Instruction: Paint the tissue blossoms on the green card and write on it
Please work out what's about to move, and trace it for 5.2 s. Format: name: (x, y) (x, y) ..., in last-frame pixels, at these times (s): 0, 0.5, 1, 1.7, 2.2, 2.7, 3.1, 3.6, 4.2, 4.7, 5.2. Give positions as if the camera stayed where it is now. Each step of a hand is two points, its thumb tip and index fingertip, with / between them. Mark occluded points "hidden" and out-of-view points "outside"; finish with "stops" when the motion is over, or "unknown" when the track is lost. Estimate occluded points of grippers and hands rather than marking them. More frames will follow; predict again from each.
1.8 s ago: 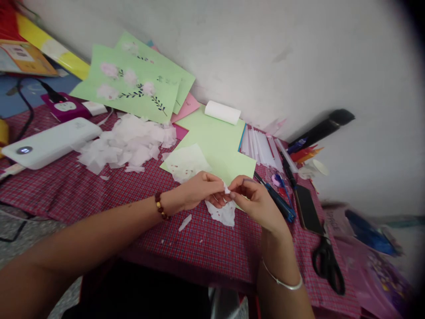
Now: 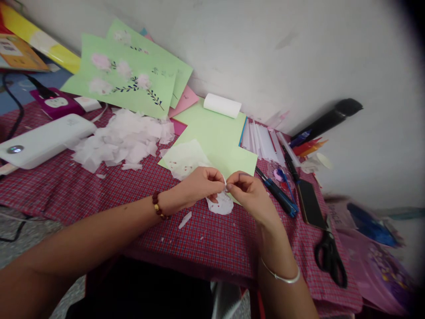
white tissue sheet with red specks: (222, 201) (221, 201) (217, 201) (216, 182) (210, 173) (206, 180) (204, 161) (223, 195) (219, 201) (214, 174) (221, 187)
left hand: (225, 188)/(224, 188) (225, 189)/(224, 189) (225, 178)/(219, 179) (217, 158)/(210, 165) (199, 140)/(198, 146) (218, 158)/(216, 157) (197, 138)/(193, 142) (202, 137)/(219, 171) (221, 162)/(208, 175) (205, 141)/(202, 154) (224, 191)/(219, 192)
right hand: (227, 186)/(228, 190) (229, 184)/(230, 186) (226, 182)/(224, 185) (230, 182)/(231, 184) (250, 167)/(248, 171) (224, 174)/(215, 163) (224, 179)/(222, 169) (232, 179)/(230, 176) (228, 179)/(229, 187) (250, 174)/(249, 181) (236, 182)/(233, 182)

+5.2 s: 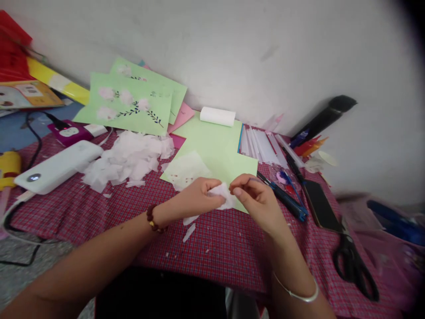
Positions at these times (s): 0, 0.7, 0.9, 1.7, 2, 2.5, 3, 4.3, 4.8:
white tissue sheet with red specks: (221, 196) (231, 196) (225, 211) (224, 202) (214, 207) (223, 204) (218, 203) (217, 207) (216, 206)
left hand: (224, 200)/(220, 201) (222, 188)/(221, 190) (231, 197)/(230, 199) (224, 199)/(211, 198) (225, 195)/(223, 186) (223, 197)/(220, 194) (224, 189)/(219, 186) (224, 190)/(221, 187) (218, 188)/(221, 180)
right hand: (235, 190)/(233, 190) (243, 185)/(247, 187) (232, 194)/(232, 195) (234, 190)/(233, 180) (228, 193)/(227, 191) (238, 191)/(239, 192) (235, 192)/(236, 194) (231, 189)/(230, 188) (221, 189)/(223, 193)

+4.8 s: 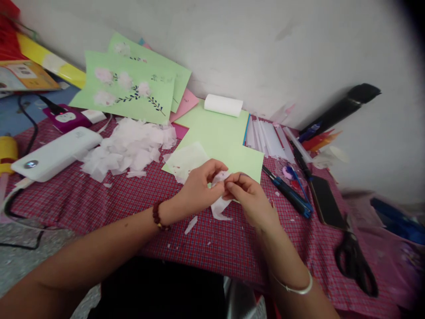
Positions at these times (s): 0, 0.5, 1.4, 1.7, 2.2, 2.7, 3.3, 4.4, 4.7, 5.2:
white tissue sheet with red specks: (220, 200) (219, 202) (224, 208) (223, 209) (224, 208) (222, 205) (228, 188) (220, 196) (222, 200) (222, 203)
left hand: (223, 182)/(226, 173) (225, 184)/(228, 183) (222, 194)/(225, 197) (227, 193)/(225, 198) (223, 200)/(228, 200) (225, 184)/(227, 180) (229, 184)/(226, 180) (219, 175)/(219, 178) (219, 181)/(221, 184) (225, 188)/(225, 192)
right hand: (225, 183)/(227, 186) (230, 179)/(229, 186) (227, 191)/(228, 191) (226, 195)/(228, 195) (228, 193)/(230, 194) (226, 190)/(224, 187) (232, 183)/(234, 187) (239, 178)/(238, 181) (233, 177)/(233, 185) (230, 182)/(229, 188)

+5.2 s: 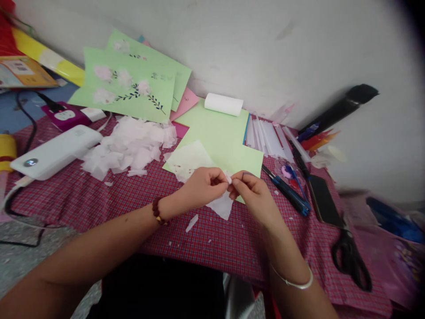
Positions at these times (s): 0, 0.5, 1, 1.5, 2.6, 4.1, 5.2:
white tissue sheet with red specks: (222, 201) (223, 201) (221, 196) (220, 192) (227, 201) (221, 194) (232, 184)
left hand: (226, 187)/(225, 191) (226, 184)/(222, 187) (226, 178)/(218, 174) (208, 178)/(217, 172) (228, 175)/(215, 188) (226, 168)/(222, 176) (222, 169)/(212, 183)
right hand: (231, 181)/(229, 187) (232, 182)/(228, 186) (235, 176)/(234, 177) (240, 176)/(237, 172) (236, 187)/(235, 196) (250, 171)/(249, 179) (265, 165)/(261, 173)

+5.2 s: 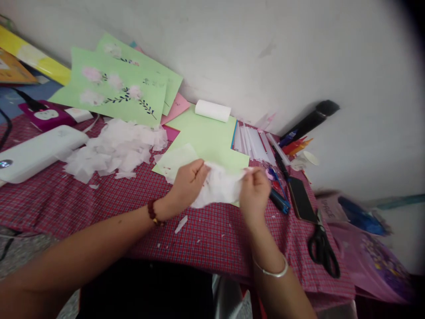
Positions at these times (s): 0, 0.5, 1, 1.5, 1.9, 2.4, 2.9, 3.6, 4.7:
white tissue sheet with red specks: (220, 185) (223, 177) (223, 177) (208, 206) (215, 188) (217, 188) (214, 191) (217, 180) (219, 188)
left hand: (211, 172)/(201, 184) (216, 170)/(213, 171) (208, 165)/(208, 163) (215, 171)/(201, 183) (209, 165)/(206, 167) (208, 163)/(205, 172) (216, 180)/(212, 177) (210, 164)/(208, 172) (220, 182)/(215, 188)
right hand: (249, 168)/(247, 175) (245, 170)/(242, 178) (254, 167)/(251, 173) (226, 186)/(223, 184) (231, 176)/(232, 177) (239, 172)/(238, 169) (235, 174)/(236, 165) (243, 170)/(246, 163) (223, 177)/(225, 187)

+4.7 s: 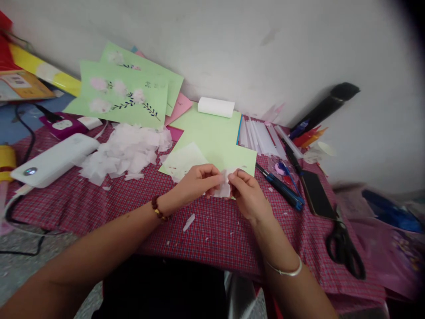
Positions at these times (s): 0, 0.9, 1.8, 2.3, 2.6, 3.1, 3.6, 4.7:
white tissue sheet with red specks: (224, 185) (220, 181) (219, 168) (223, 185) (223, 188) (224, 184) (220, 188) (221, 190)
left hand: (225, 179)/(220, 185) (218, 177)/(213, 180) (200, 155)/(198, 161) (217, 174)/(215, 180) (218, 169)/(216, 179) (221, 174)/(211, 178) (220, 167)/(215, 182) (219, 173)/(214, 181)
right hand: (228, 174)/(230, 184) (223, 181)/(223, 187) (241, 172)/(241, 176) (235, 168)/(227, 172) (230, 173)/(230, 174) (237, 169)/(237, 179) (227, 174)/(231, 191) (228, 175)/(228, 181)

